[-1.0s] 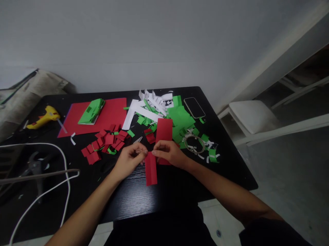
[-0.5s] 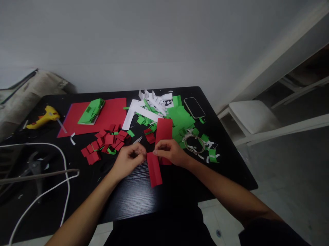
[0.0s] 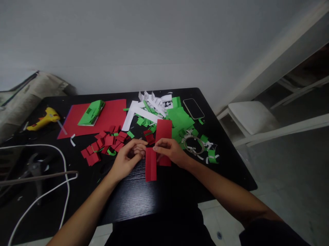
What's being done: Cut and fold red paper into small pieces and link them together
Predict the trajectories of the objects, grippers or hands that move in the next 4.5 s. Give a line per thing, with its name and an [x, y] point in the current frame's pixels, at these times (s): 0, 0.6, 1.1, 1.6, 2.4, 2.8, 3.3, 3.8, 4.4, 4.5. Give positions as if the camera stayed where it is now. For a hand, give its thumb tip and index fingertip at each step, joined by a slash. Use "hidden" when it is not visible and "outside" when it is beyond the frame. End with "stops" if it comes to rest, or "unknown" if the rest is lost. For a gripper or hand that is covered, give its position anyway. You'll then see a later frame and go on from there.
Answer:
narrow folded red paper strip: [151, 164] [152, 165] [153, 166] [149, 153] [149, 140] [149, 137] [149, 137] [151, 142] [148, 147] [149, 147]
left hand: [146, 151]/[147, 144] [148, 153]/[149, 149] [150, 155]/[151, 149] [147, 148]/[145, 149] [147, 155]/[146, 148] [147, 156]/[149, 148] [146, 155]/[149, 151] [145, 153]/[146, 151] [141, 144]/[142, 144] [141, 143]/[141, 147]
right hand: [152, 149]/[155, 150] [151, 150]/[154, 149] [151, 150]/[153, 149] [155, 143]/[154, 144] [153, 154]/[151, 150] [156, 154]/[149, 152] [158, 154]/[150, 150] [152, 156]/[153, 146] [154, 147]/[157, 141] [154, 147]/[158, 141]

